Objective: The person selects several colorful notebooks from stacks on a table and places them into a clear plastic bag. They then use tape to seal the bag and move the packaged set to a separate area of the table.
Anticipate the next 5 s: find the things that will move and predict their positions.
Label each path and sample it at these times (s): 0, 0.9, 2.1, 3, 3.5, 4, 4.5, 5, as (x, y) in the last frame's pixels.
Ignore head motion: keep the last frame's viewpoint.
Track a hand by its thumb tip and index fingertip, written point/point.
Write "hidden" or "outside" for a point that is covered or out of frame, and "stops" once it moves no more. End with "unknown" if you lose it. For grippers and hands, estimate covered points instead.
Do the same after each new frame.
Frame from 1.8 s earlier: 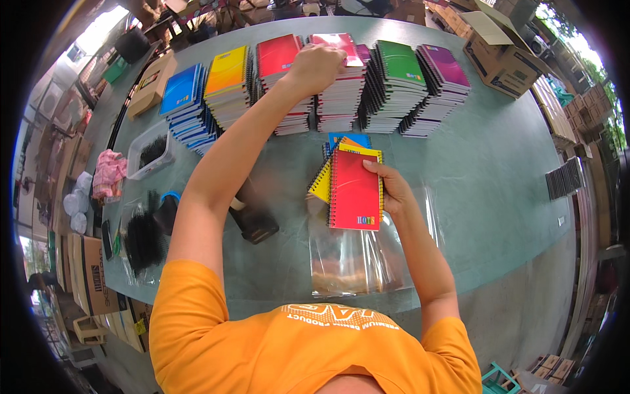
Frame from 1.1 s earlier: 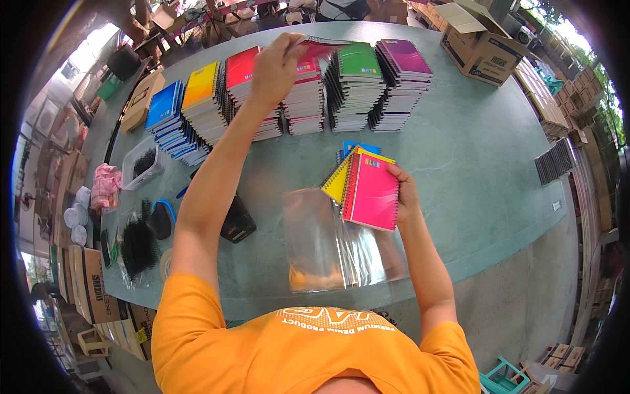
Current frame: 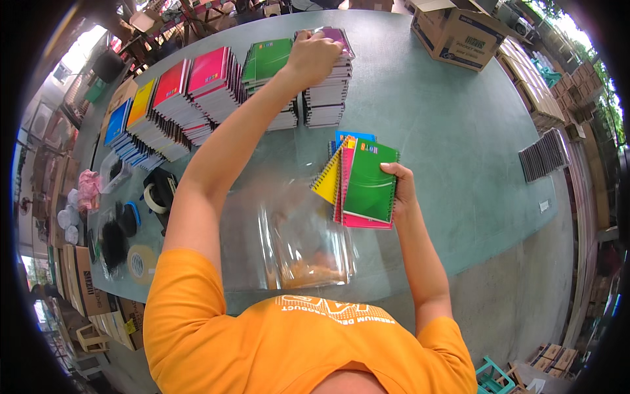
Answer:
bundle of colorful spiral notebooks: (362, 181) (347, 232) (273, 248) (270, 221) (275, 225) stops
purple spiral notebook: (333, 41) (361, 228) hidden hidden hidden hidden hidden hidden
left hand: (326, 53)/(335, 45) (310, 225)/(342, 220) (284, 259)/(256, 229) (284, 238)/(281, 225) (285, 244)/(280, 225) (273, 250)/(262, 232) (314, 259)/(309, 259) (254, 205)/(253, 202)
right hand: (382, 163)/(366, 162) (367, 191)/(342, 191) (263, 271)/(280, 227) (314, 215)/(321, 197) (322, 225)/(323, 210) (347, 256)/(349, 256) (349, 242)/(354, 244) (324, 219)/(329, 227)

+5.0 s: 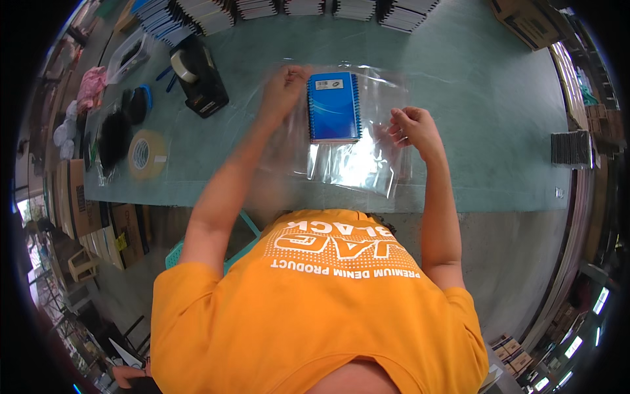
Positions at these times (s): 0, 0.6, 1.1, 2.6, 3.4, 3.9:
left hand: (319, 77)/(312, 78) (332, 80)/(329, 71) (329, 82)/(331, 78) (318, 80)/(321, 69) (348, 75)/(352, 68) (292, 92)/(291, 90)
right hand: (391, 111)/(392, 122) (341, 108)/(344, 107) (321, 112)/(320, 108) (327, 109)/(335, 114) (324, 132)/(321, 111) (334, 123)/(324, 99)

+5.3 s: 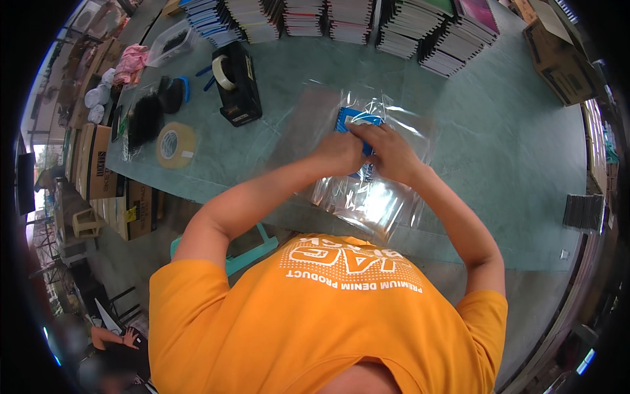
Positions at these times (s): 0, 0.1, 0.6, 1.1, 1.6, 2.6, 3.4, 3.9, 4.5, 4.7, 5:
bundle of colorful spiral notebooks: (356, 141) (356, 141) (359, 141) (358, 140) (356, 144) (372, 145) (367, 138) (367, 144) (363, 136) stops
clear plastic wrapping sheet: (356, 153) (356, 153) (355, 156) (355, 156) (355, 155) (368, 147) (364, 141) (368, 142) (363, 138) stops
left hand: (359, 158)/(350, 149) (357, 159)/(350, 151) (231, 87)/(232, 99) (239, 118)/(234, 123) (365, 135)/(351, 119) (364, 119)/(369, 127) (324, 138)/(349, 133) (360, 135)/(362, 132) (345, 157)/(350, 140) (360, 145)/(359, 108) (357, 143)/(360, 110)
right hand: (374, 154)/(361, 122) (372, 161)/(360, 136) (359, 144)/(365, 133) (357, 145)/(376, 107) (353, 149)/(377, 108) (374, 141)/(386, 130) (386, 162)/(394, 145) (371, 164)/(368, 148) (370, 164)/(370, 153) (369, 161)/(375, 149) (366, 144)/(387, 120)

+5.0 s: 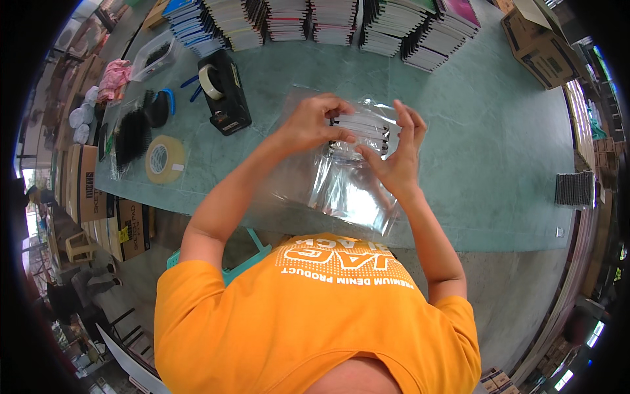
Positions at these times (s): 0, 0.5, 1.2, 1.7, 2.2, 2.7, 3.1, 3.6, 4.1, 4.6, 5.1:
bundle of colorful spiral notebooks: (358, 133) (356, 130) (357, 135) (356, 136) (348, 137) (346, 141) (357, 134) (357, 130) (355, 124) (352, 130) (355, 132)
clear plastic wrapping sheet: (358, 134) (356, 130) (357, 135) (356, 136) (348, 137) (346, 141) (357, 134) (357, 130) (355, 124) (352, 130) (355, 132)
left hand: (350, 142)/(350, 110) (350, 145)/(347, 127) (355, 135)/(355, 122) (335, 157)/(343, 145) (210, 100)/(213, 106) (219, 141)/(216, 144) (360, 146)/(351, 151) (350, 173)/(341, 176) (348, 142)/(342, 115) (342, 94)/(348, 104) (322, 159)/(341, 137)
right hand: (360, 142)/(378, 118) (365, 142)/(364, 132) (370, 133)/(367, 124) (361, 156)/(358, 129) (368, 144)/(351, 125) (363, 144)/(356, 118) (364, 151)/(358, 115) (351, 130)/(349, 86) (360, 142)/(373, 109) (378, 112)/(361, 109) (366, 160)/(373, 138)

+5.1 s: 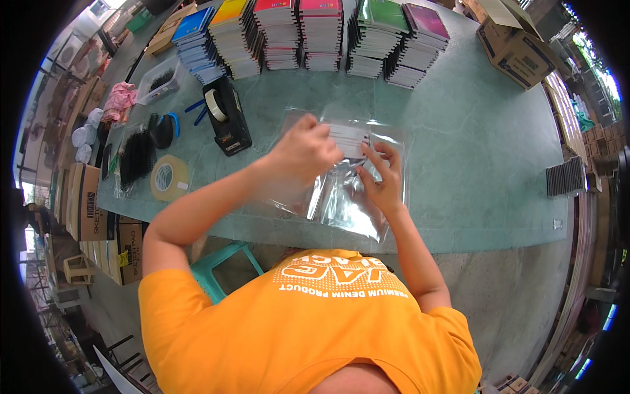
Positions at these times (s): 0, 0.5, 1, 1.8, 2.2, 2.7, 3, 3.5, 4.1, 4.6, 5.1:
bundle of colorful spiral notebooks: (346, 145) (342, 151) (339, 153) (338, 138) (345, 143) (340, 147) (338, 148) (328, 153) (331, 152) (335, 153) (339, 148)
clear plastic wrapping sheet: (346, 145) (343, 145) (339, 152) (338, 138) (345, 143) (340, 147) (338, 148) (328, 153) (331, 152) (335, 153) (339, 148)
left hand: (318, 170)/(334, 150) (323, 136)/(329, 131) (335, 148)/(341, 141) (342, 154)/(332, 117) (337, 145)/(339, 133) (332, 160)/(333, 152) (329, 169)/(337, 154) (219, 121)/(218, 124) (232, 152)/(231, 153) (328, 174)/(317, 177) (223, 122)/(225, 131)
right hand: (359, 171)/(363, 149) (354, 173)/(345, 152) (351, 174)/(340, 157) (345, 149)/(350, 135) (353, 154)/(351, 137) (351, 159)/(346, 143) (350, 161)/(344, 136) (341, 160)/(329, 141) (343, 158)/(333, 129) (342, 171)/(332, 132) (355, 127)/(346, 129)

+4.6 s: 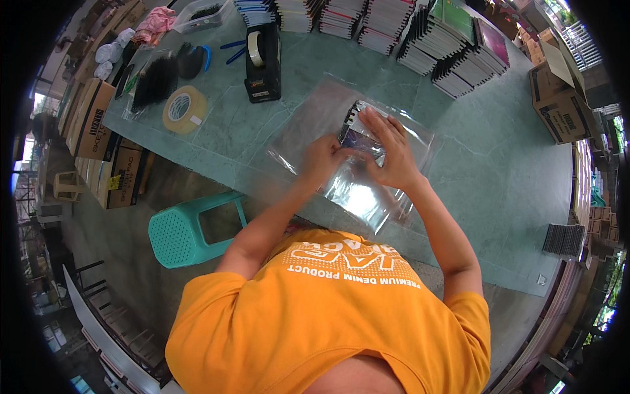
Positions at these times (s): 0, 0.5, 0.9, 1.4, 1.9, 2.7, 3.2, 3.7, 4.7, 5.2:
bundle of colorful spiral notebooks: (365, 132) (371, 128) (372, 127) (380, 130) (464, 208) (582, 236) (585, 243) stops
clear plastic wrapping sheet: (365, 132) (371, 128) (372, 127) (380, 130) (464, 208) (582, 236) (585, 243) stops
left hand: (348, 150)/(336, 151) (257, 68)/(256, 78) (288, 97)/(275, 96) (350, 129)/(359, 105) (436, 243)/(460, 242) (454, 256)/(458, 252) (459, 256)/(464, 251) (420, 256)/(420, 253) (318, 128)/(317, 108) (304, 141)/(301, 124)
right hand: (366, 152)/(370, 109) (391, 113)/(380, 113) (390, 112)/(378, 117) (395, 117)/(387, 121) (465, 204)/(468, 207) (576, 238)/(588, 238) (535, 371)/(534, 363) outside (380, 185)/(408, 181) (394, 181)/(416, 165)

